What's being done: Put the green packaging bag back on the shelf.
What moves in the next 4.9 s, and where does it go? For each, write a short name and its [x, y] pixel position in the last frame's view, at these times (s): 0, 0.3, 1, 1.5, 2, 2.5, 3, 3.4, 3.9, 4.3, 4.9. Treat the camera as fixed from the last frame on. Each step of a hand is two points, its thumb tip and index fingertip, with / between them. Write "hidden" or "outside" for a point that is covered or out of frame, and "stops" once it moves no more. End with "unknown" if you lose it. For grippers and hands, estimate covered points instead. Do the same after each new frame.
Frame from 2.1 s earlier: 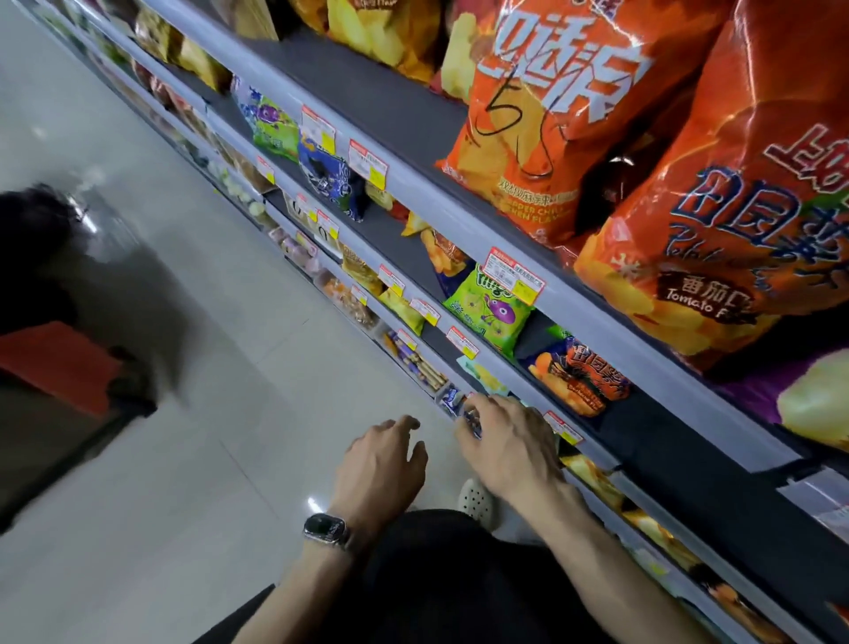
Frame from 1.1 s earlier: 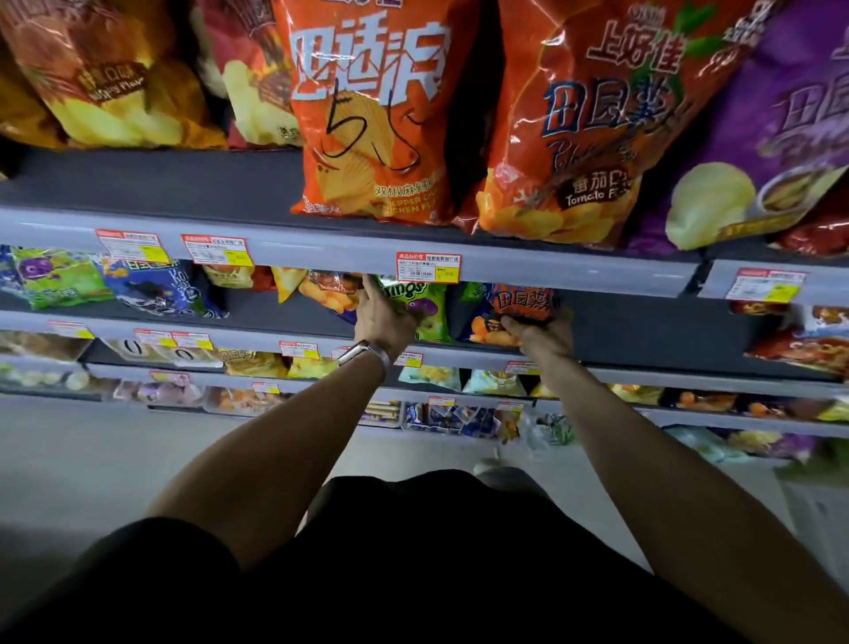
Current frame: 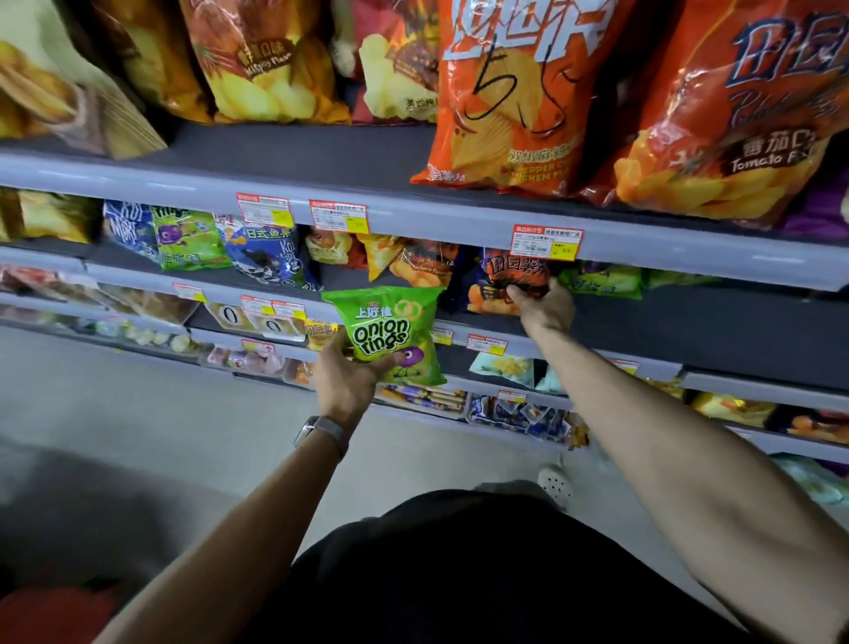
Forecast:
green onion rings bag: [389, 333] [441, 336] [595, 307] [593, 309] [606, 318] stops
green onion rings bag: [190, 239] [190, 239] [190, 239] [190, 239] [190, 239] [190, 239] [190, 239] [190, 239] [190, 239] [206, 241] [158, 237]
blue Japanese-style snack bag: [269, 254] [269, 254] [269, 254] [269, 254] [269, 254] [269, 254] [269, 254] [269, 254] [269, 254] [267, 252] [252, 254]
left hand: [406, 359]/[380, 345] [455, 363]/[430, 347] [600, 362]/[582, 293] [584, 358]/[561, 301] [505, 385]/[498, 361] [292, 415]/[298, 383] [209, 386]/[215, 368] [162, 355]/[169, 344] [160, 270]/[135, 247] [190, 243]/[185, 246] [138, 251]/[137, 247]
right hand: [508, 287]/[528, 282] [527, 314]/[545, 311] [628, 323]/[633, 313] [628, 313]/[636, 311] [568, 383]/[575, 376] [349, 400]/[372, 395] [241, 352]/[272, 352] [214, 317]/[236, 309] [255, 284]/[302, 270] [249, 269]/[287, 272] [277, 279]/[286, 276]

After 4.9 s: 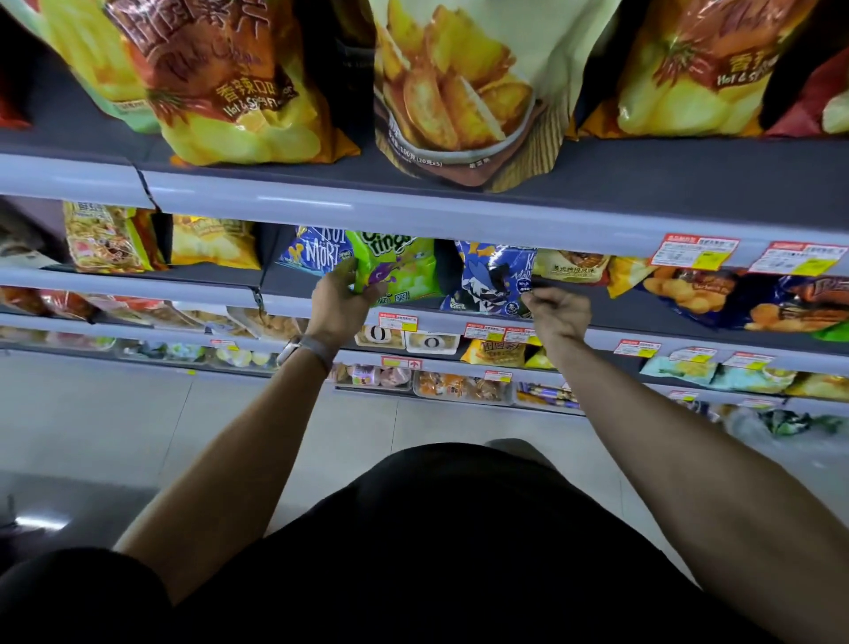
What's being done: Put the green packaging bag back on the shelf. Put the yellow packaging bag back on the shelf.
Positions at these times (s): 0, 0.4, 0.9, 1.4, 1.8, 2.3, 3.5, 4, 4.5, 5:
green onion rings bag: [397, 266] [317, 287] [370, 298] [522, 286] [541, 288] [539, 300] stops
blue Japanese-style snack bag: [491, 277] [426, 266] [417, 267] stops
left hand: [387, 286]/[371, 280] [323, 334]/[315, 322] [368, 344]/[357, 335] [520, 314]/[492, 309] [549, 306]/[523, 300] [526, 325]/[505, 298] [153, 436]/[158, 421] [79, 378]/[85, 372] [18, 341]/[35, 341] [70, 254]/[55, 238]
right hand: [529, 306]/[532, 300] [463, 288]/[460, 282] [461, 292]/[463, 285] [547, 317]/[554, 306] [568, 312]/[577, 299] [576, 330]/[590, 309] [192, 442]/[213, 423] [103, 347]/[131, 341] [72, 329]/[98, 324] [163, 248]/[226, 253]

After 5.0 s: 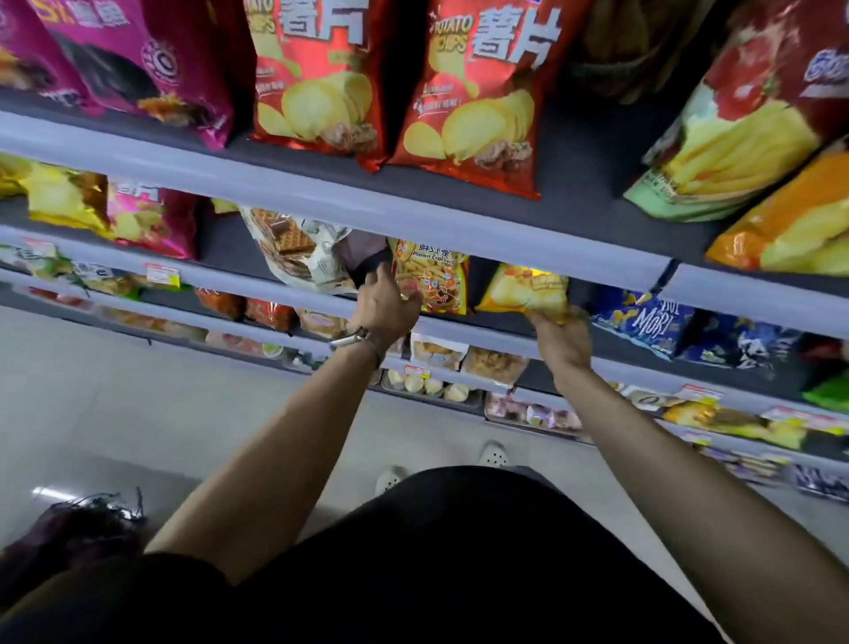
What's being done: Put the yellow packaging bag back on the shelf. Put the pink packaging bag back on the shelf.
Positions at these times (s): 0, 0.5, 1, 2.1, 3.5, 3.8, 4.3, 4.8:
yellow and red prawn cracker bag: [431, 277] [434, 282] [426, 289] [408, 332] [525, 307] [521, 301] stops
small yellow potato chip bag: [525, 292] [522, 295] [521, 301] [422, 275] stops
left hand: [419, 297]/[388, 275] [451, 281]/[409, 275] [431, 304]/[416, 294] [402, 367]/[393, 346] [489, 348]/[482, 308] [482, 363]/[470, 330] [388, 413]/[387, 385] [227, 454]/[232, 429]
right hand: [524, 305]/[559, 311] [534, 266]/[580, 295] [525, 289]/[556, 300] [472, 323]/[471, 319] [544, 332]/[557, 314] [551, 348]/[569, 323] [423, 390]/[431, 380] [255, 435]/[267, 417]

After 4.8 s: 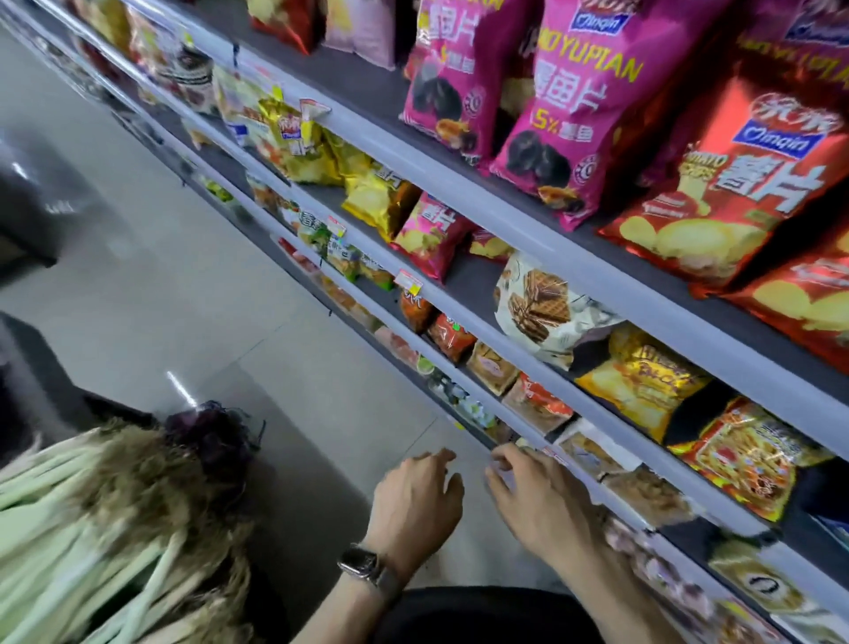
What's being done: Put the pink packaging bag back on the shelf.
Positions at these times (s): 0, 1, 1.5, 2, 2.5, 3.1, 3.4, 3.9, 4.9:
left hand: [457, 466]/[456, 444] [310, 323]/[303, 317] [208, 267]/[210, 268] [183, 197]/[185, 200] [139, 152]/[142, 155] [122, 15]/outside outside outside outside
right hand: [486, 463]/[489, 450] [333, 307]/[336, 305] [238, 246]/[247, 246] [193, 178]/[204, 184] [158, 137]/[167, 144] [149, 7]/[154, 4] outside outside outside

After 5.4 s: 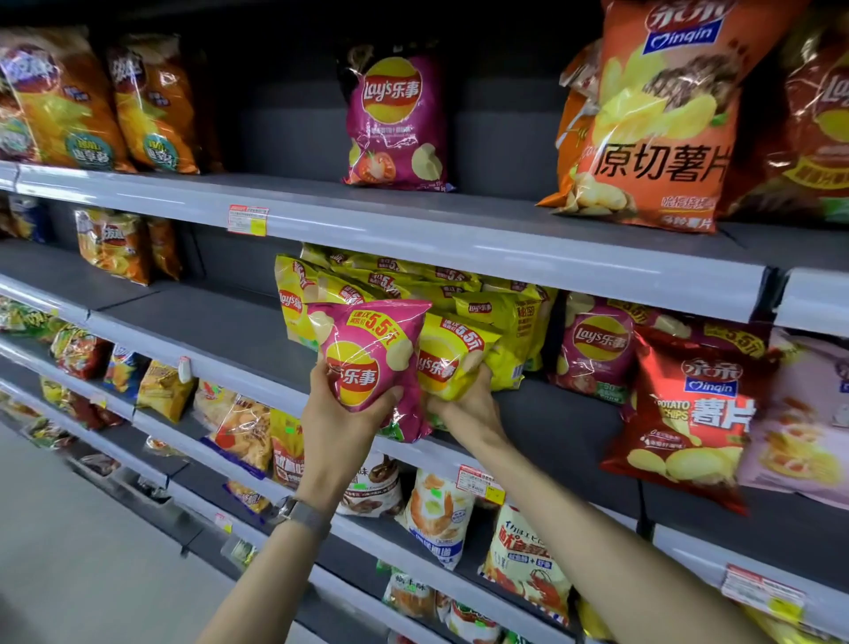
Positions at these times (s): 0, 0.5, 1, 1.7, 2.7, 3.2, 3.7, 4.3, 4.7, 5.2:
pink Lay's chip bag: [371, 364] [376, 377] [552, 364] [580, 362] stops
yellow Lay's chip bag: [448, 361] [457, 364] [418, 366] stops
red Qinqin potato chip bag: [694, 414] [694, 414] [694, 414] [694, 414] [696, 410] [703, 417] [689, 420] [554, 416] [567, 431] [760, 450]
pink Lay's chip bag: hidden hidden hidden outside outside outside outside [728, 419] [686, 411] [753, 432]
left hand: [398, 387]/[345, 355] [406, 404]/[353, 363] [581, 390]/[527, 347] [615, 392]/[541, 349] [740, 428]/[677, 391] [735, 429]/[675, 381] [724, 426]/[654, 381] [573, 425]/[533, 392] [591, 441]/[535, 401] [796, 473]/[704, 412]
right hand: [419, 397]/[468, 362] [420, 412]/[478, 363] [588, 428]/[586, 408] [732, 470]/[750, 446] outside outside outside [698, 427]/[767, 430] [650, 418]/[744, 425] outside

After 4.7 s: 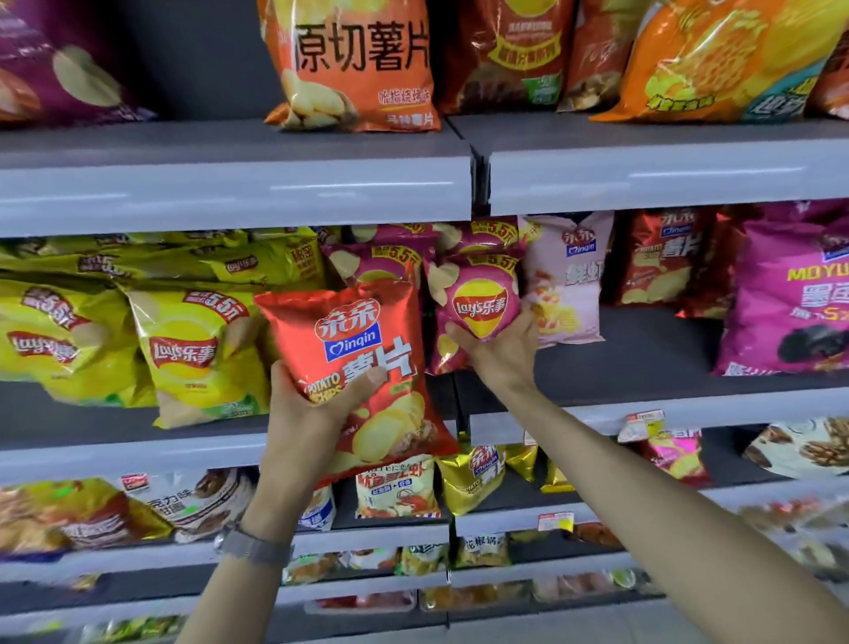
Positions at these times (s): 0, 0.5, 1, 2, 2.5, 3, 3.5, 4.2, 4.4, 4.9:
red Qinqin potato chip bag: [361, 376] [514, 331] [692, 273] [731, 272] stops
pink Lay's chip bag: [475, 308] [501, 312] [529, 316] stops
pink Moyupian snack bag: [792, 299] [792, 299] [792, 299] [792, 299] [792, 299] [792, 288] [784, 296] [779, 295] [770, 297] [696, 306]
left hand: [384, 377]/[331, 353] [542, 339]/[475, 311] [717, 284]/[655, 266] [708, 326]/[654, 289] [782, 358]/[735, 308] outside/[772, 295] outside/[771, 302] outside/[762, 294] outside/[742, 300] [785, 347]/[690, 309]
right hand: [447, 325]/[518, 304] [589, 341]/[582, 326] [713, 360]/[718, 315] [796, 370]/[791, 365] outside outside outside outside outside [842, 320]/outside

